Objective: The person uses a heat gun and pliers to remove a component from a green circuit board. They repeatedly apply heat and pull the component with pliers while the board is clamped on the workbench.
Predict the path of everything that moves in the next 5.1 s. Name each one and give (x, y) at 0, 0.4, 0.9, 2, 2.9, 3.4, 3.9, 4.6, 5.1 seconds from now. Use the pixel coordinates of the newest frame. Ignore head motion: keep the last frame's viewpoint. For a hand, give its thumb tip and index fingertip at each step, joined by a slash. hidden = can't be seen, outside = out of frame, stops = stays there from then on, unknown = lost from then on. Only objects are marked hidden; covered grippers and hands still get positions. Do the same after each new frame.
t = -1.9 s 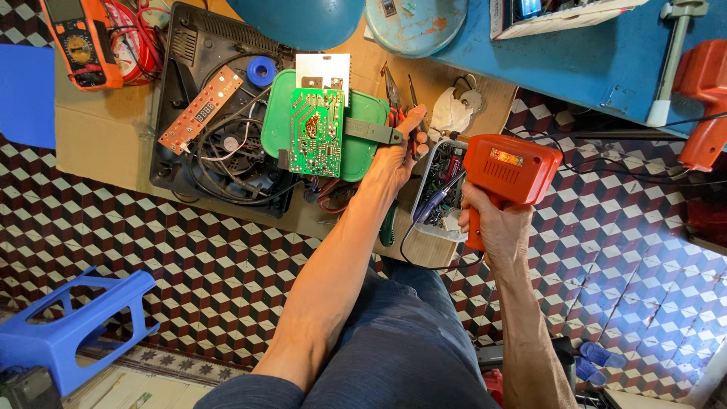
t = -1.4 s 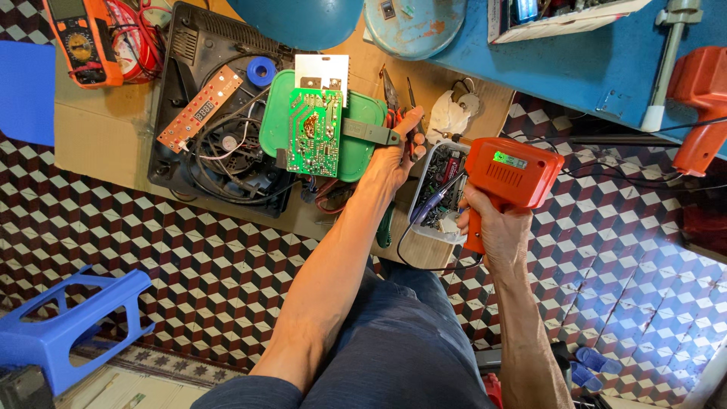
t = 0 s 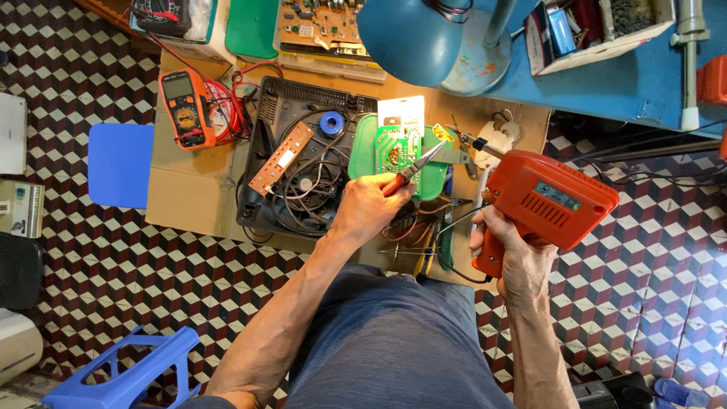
orange-red soldering gun: (540, 206) (525, 193) (524, 189) (527, 192) (531, 193) (540, 186) (545, 177) stops
red-handled needle-nose pliers: (408, 173) (401, 164) (403, 165) (406, 166) (405, 166) (399, 163) stops
left hand: (413, 188)/(405, 190) (403, 178)/(391, 183) (404, 177)/(395, 182) (406, 180)/(398, 184) (405, 181)/(398, 175) (401, 178)/(392, 173) (388, 172)/(379, 165) (388, 177)/(380, 172) (392, 178)/(382, 171)
right hand: (490, 212)/(493, 196) (476, 201)/(481, 187) (477, 197)/(477, 187) (479, 199)/(483, 191) (481, 200)/(481, 190) (490, 200)/(489, 190) (504, 197)/(497, 190) (501, 199)/(493, 192) (499, 198)/(491, 193)

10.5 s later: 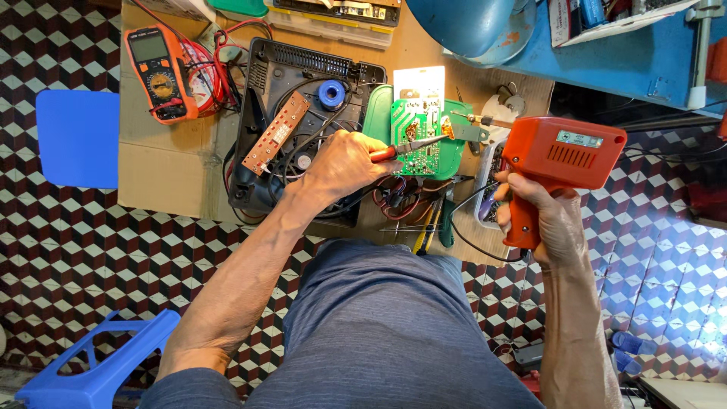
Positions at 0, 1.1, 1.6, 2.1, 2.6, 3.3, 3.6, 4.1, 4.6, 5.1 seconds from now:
orange-red soldering gun: (558, 160) (550, 165) (547, 169) (543, 169) (549, 175) (537, 175) (540, 175) (539, 176) (540, 177) (521, 199)
red-handled needle-nose pliers: (401, 149) (400, 146) (400, 147) (400, 145) (396, 142) (391, 138) (392, 139) (392, 139) (394, 140) (399, 138)
small orange circuit component: (448, 128) (446, 124) (445, 125) (445, 124) (439, 120) (434, 115) stops
right hand: (514, 179)/(505, 171) (507, 182)/(498, 173) (505, 185)/(497, 178) (502, 184)/(493, 178) (508, 188)/(503, 176) (496, 189)/(489, 180) (499, 189)/(491, 180) (499, 190)/(492, 182) (497, 189)/(490, 181) (479, 200)/(490, 184)

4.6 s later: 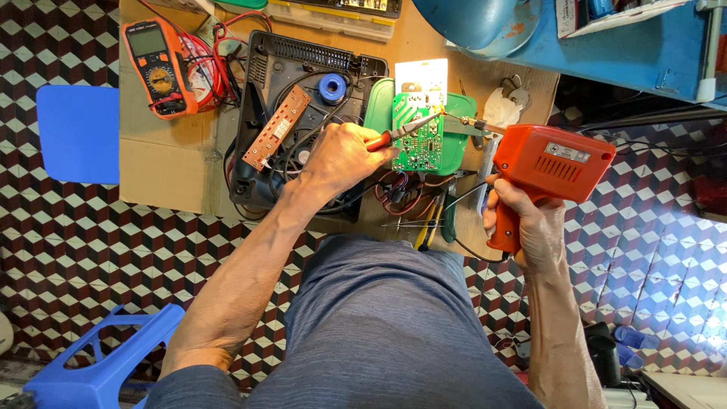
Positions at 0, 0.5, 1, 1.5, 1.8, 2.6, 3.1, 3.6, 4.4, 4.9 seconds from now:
orange-red soldering gun: (545, 172) (525, 194) (524, 200) (558, 200) (577, 197) (537, 152) (521, 143) (554, 158) (598, 240) (596, 220)
red-handled needle-nose pliers: (396, 134) (401, 132) (411, 132) (411, 135) (404, 135) (420, 198) (447, 216) (452, 216) (445, 111) (439, 99)
small orange circuit component: (438, 109) (441, 107) (450, 107) (453, 110) (449, 109) (446, 151) (475, 173) (482, 180) (451, 69) hidden
left hand: (396, 152)/(387, 146) (402, 154)/(392, 152) (412, 155)/(403, 150) (408, 154)/(401, 152) (407, 154)/(395, 151) (436, 209)/(428, 206) (459, 224)/(450, 216) (462, 225)/(450, 224) (460, 115)/(458, 121) (459, 96)/(454, 92)
right hand: (501, 184)/(493, 176) (482, 195)/(494, 178) (484, 201)/(493, 183) (501, 202)/(509, 196) (521, 193)/(533, 181) (512, 161)/(504, 167) (497, 156)/(494, 163) (527, 165)/(518, 166) (566, 240)/(563, 233) (561, 223)/(555, 219)

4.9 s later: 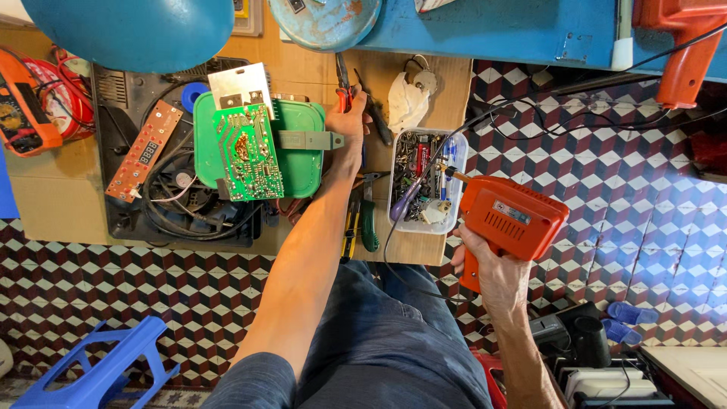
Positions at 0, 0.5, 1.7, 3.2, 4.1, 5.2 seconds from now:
orange-red soldering gun: (507, 223) (505, 211) (467, 162) (504, 172) (483, 132) (483, 187)
red-handled needle-nose pliers: (344, 90) (339, 83) (351, 101) (367, 120) (264, 149) (252, 134)
small orange circuit component: hidden hidden (336, 51) (367, 66) (283, 80) (280, 71)
left hand: (364, 84)/(362, 79) (360, 71)/(363, 77) (374, 112)/(375, 102) (382, 117)/(377, 112) (268, 165)/(264, 165) (255, 154)/(251, 146)
right hand: (467, 229)/(465, 223) (465, 217)/(463, 215) (431, 177)/(433, 173) (462, 187)/(460, 182) (431, 153)/(427, 140) (437, 194)/(450, 169)

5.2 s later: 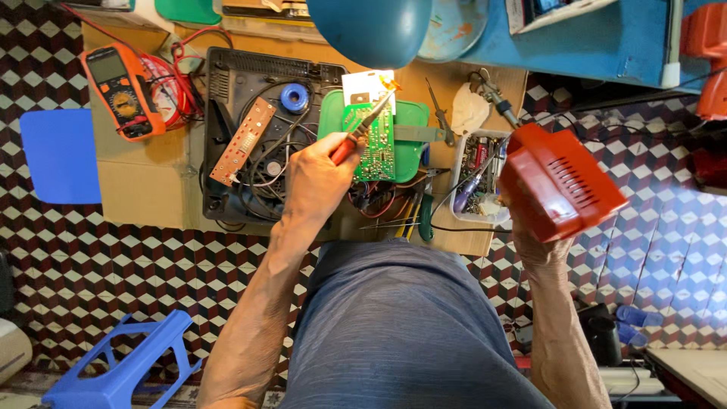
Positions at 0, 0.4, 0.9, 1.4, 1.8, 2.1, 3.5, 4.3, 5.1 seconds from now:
orange-red soldering gun: (554, 182) (576, 203) (556, 203) (516, 149) (497, 137) (497, 137) (510, 141) (503, 149) (492, 159)
red-handled needle-nose pliers: (359, 134) (356, 148) (357, 158) (352, 134) (356, 127) (356, 126) (366, 121) (371, 119) (377, 120)
small orange circuit component: (391, 84) (390, 97) (388, 110) (385, 85) (389, 84) (388, 83) (400, 77) (399, 78) (406, 82)
left hand: (362, 151)/(355, 145) (368, 156)/(357, 157) (369, 167)/(355, 169) (361, 143)/(350, 141) (358, 139)/(350, 145) (357, 137)/(347, 145) (368, 136)/(359, 143) (374, 137)/(366, 140) (384, 139)/(373, 149)
right hand: (511, 188)/(525, 168) (526, 198)/(535, 188) (512, 203)/(516, 193) (467, 160)/(467, 146) (452, 154)/(451, 143) (455, 153)/(452, 144) (464, 154)/(463, 144) (462, 169)/(454, 156) (462, 173)/(469, 159)

